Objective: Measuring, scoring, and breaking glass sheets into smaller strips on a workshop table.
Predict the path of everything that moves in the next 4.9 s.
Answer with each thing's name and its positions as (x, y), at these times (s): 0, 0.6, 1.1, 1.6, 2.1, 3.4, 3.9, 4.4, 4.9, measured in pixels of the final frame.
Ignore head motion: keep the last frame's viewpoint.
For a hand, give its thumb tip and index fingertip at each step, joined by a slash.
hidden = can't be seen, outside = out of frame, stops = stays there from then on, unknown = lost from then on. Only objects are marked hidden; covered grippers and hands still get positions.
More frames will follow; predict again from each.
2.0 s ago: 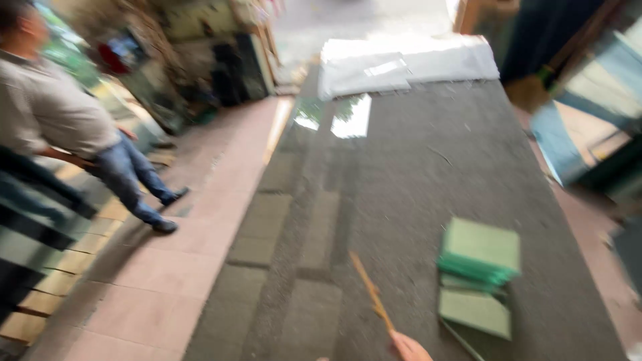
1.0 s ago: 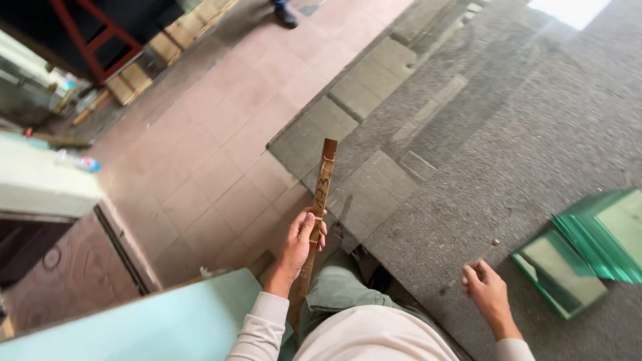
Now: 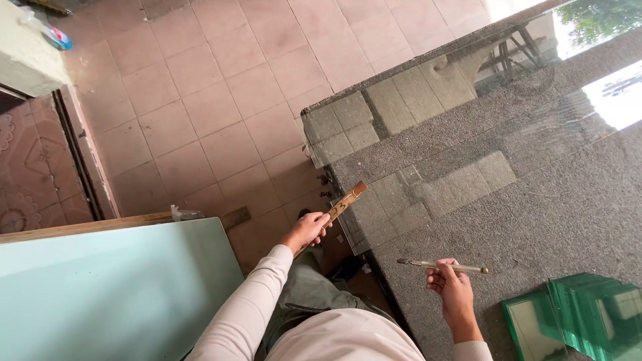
wooden measuring stick: (317, 224) (310, 218) (307, 208) (306, 198) (308, 199) (309, 197) (330, 252) (334, 212) (270, 257)
pen-shaped glass cutter: (442, 266) (420, 244) (407, 221) (401, 189) (402, 174) (380, 174) (410, 240) (457, 280) (409, 261)
left hand: (327, 215)/(330, 227) (335, 208)/(329, 222) (330, 196)/(322, 209) (329, 184)/(321, 196) (331, 186)/(323, 195) (333, 183)/(323, 194) (357, 238)/(345, 246) (348, 213)/(342, 215) (289, 245)/(290, 250)
right hand: (439, 261)/(438, 266) (422, 241)/(422, 246) (412, 219)/(408, 224) (411, 192)/(407, 188) (393, 174)/(394, 171) (371, 173)/(374, 173) (398, 230)/(401, 235) (443, 273)/(435, 280) (392, 260)/(384, 269)

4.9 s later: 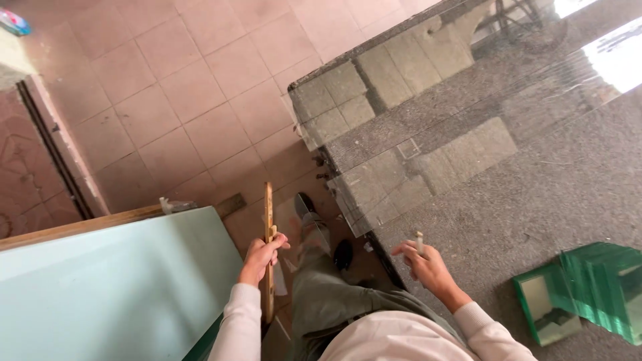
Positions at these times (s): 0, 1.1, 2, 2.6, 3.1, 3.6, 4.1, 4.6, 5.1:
wooden measuring stick: (269, 251) (308, 196) (308, 193) (340, 256) (336, 199) (291, 239) (313, 204) (308, 192) (304, 192)
pen-shaped glass cutter: (420, 248) (453, 173) (388, 166) (433, 237) (464, 269) (386, 236) (516, 227) (469, 160) (391, 150)
small clear glass rectangle: (306, 244) (492, 239) (492, 239) (492, 239) (492, 239) (492, 239) (492, 239) hidden hidden
small clear glass rectangle: hidden hidden hidden hidden hidden (330, 244) (475, 232) stops
left hand: (288, 236)/(290, 241) (333, 178)/(324, 191) (333, 175)/(322, 189) (371, 245)/(353, 254) (346, 197)/(345, 195) (308, 241)/(308, 242) (328, 193)/(321, 207) (335, 176)/(324, 188) (333, 175)/(322, 188)
right hand: (401, 247)/(392, 256) (439, 166)/(428, 168) (376, 162)/(379, 162) (418, 231)/(421, 233) (449, 261)/(448, 268) (375, 243)/(367, 238) (495, 231)/(495, 236) (461, 154)/(449, 155) (382, 148)/(381, 145)

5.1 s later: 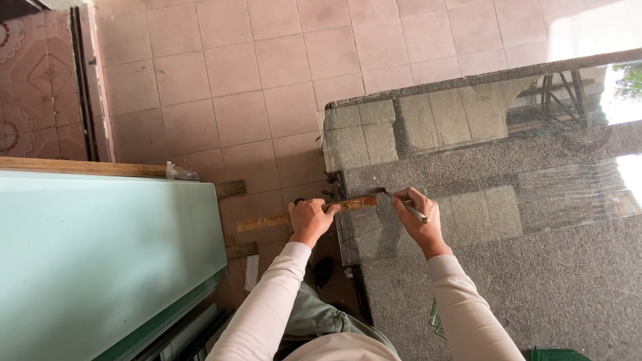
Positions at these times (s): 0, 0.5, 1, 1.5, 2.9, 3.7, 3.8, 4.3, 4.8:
wooden measuring stick: (307, 214) (307, 211) (308, 219) (320, 278) (323, 262) (316, 212) (317, 212) (316, 209) (316, 215)
pen-shaped glass cutter: (403, 205) (396, 212) (394, 223) (420, 297) (453, 314) (451, 220) (431, 200) (407, 209) (404, 220)
small clear glass rectangle: hidden hidden hidden hidden (419, 300) (448, 303) stops
left hand: (340, 207)/(325, 215) (337, 206)/(324, 213) (343, 213)/(326, 224) (354, 277)/(329, 279) (346, 264)/(332, 263) (347, 204)/(332, 215) (348, 203)/(332, 215) (349, 201)/(331, 214) (350, 210)/(332, 222)
right hand: (395, 200)/(395, 196) (384, 207)/(387, 206) (385, 215)/(386, 220) (410, 287)/(414, 296) (434, 317)/(428, 323) (450, 206)/(435, 209) (426, 188)/(416, 191) (394, 204)/(396, 203) (395, 213)/(397, 217)

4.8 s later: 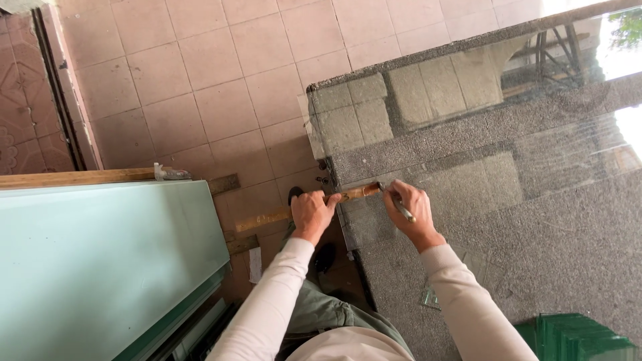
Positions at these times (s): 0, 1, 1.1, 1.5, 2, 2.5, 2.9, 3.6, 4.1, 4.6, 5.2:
wooden measuring stick: (308, 207) (338, 209) (317, 215) (280, 253) (326, 205) (299, 212) (291, 212) (291, 209) (294, 219) (310, 281) (283, 229)
pen-shaped glass cutter: (398, 204) (443, 336) (438, 329) (361, 269) (490, 299) (510, 277) (410, 175) (382, 199) (382, 214) (419, 295) (431, 311)
long clear glass strip: (492, 180) (492, 180) (509, 191) (498, 188) stops
small clear glass rectangle: hidden hidden hidden (316, 264) (450, 289) (450, 281) stops
left hand: (343, 198)/(325, 212) (348, 215)/(342, 209) (330, 217)/(325, 213) (297, 259)/(293, 260) (341, 208)/(334, 209) (307, 211)/(303, 221) (319, 201)/(308, 208) (322, 196)/(308, 206) (328, 208)/(312, 218) (348, 277)/(321, 279) (301, 233)/(300, 234)
right hand: (388, 197)/(391, 201) (431, 319)/(426, 326) (428, 313)/(423, 319) (351, 279)/(349, 273) (465, 301)/(464, 302) (495, 267)/(477, 261) (401, 168)/(394, 168) (368, 195)/(373, 196) (373, 208)/(376, 212) (409, 284)/(412, 293) (421, 310)/(404, 307)

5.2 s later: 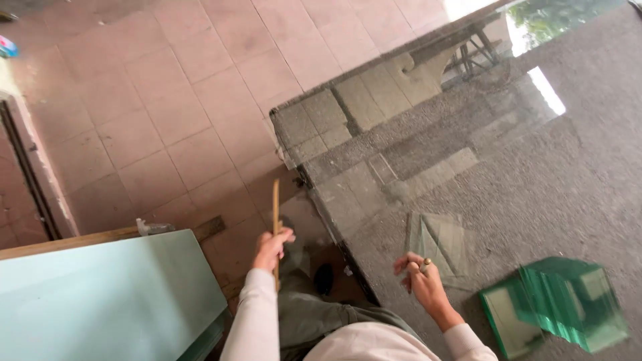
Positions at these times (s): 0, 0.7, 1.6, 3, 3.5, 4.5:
wooden measuring stick: (276, 236) (293, 236) (288, 209) (317, 246) (276, 227) (296, 212)
pen-shaped glass cutter: (420, 269) (479, 254) (361, 162) (436, 257) (431, 260) (494, 257)
small clear glass rectangle: (306, 229) (446, 253) (439, 250) (439, 250) (439, 250) hidden
small clear glass rectangle: hidden hidden hidden hidden (306, 224) (455, 256)
left hand: (293, 235)/(293, 237) (312, 216)/(304, 229) (311, 191)/(303, 205) (337, 241)/(316, 238) (290, 228)/(289, 229) (300, 204)/(299, 215)
right hand: (413, 271)/(397, 273) (459, 259)/(455, 263) (353, 164)/(355, 161) (419, 249)/(412, 253) (420, 261)/(408, 262) (482, 262)/(481, 272)

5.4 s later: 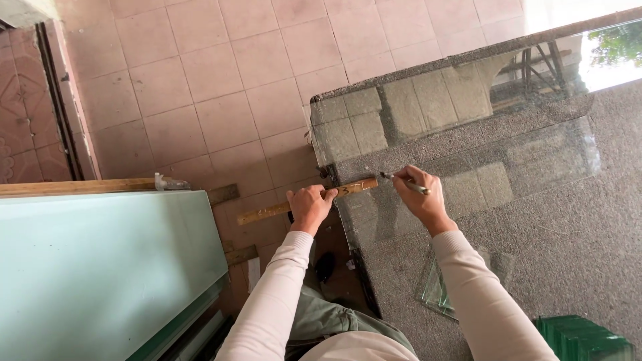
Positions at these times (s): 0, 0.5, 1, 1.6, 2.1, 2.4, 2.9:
wooden measuring stick: (308, 201) (307, 200) (328, 266) (335, 216) (288, 238) (275, 261) (275, 275)
pen-shaped glass cutter: (406, 183) (393, 189) (419, 269) (460, 325) (385, 295) (379, 298) (496, 317)
long clear glass strip: (468, 183) (468, 183) (468, 183) (470, 195) (465, 203) stops
small clear glass rectangle: hidden hidden hidden hidden (323, 232) (324, 265) (463, 294)
left hand: (334, 191)/(325, 199) (333, 189)/(324, 198) (357, 253)/(343, 262) (348, 217)/(345, 215) (301, 237)/(301, 240) (296, 260)/(296, 262) (293, 277)/(291, 273)
right hand: (395, 180)/(394, 180) (383, 185)/(387, 186) (405, 255)/(411, 259) (451, 313)/(435, 309) (378, 303)/(361, 303) (363, 302)/(358, 293) (473, 318)/(467, 317)

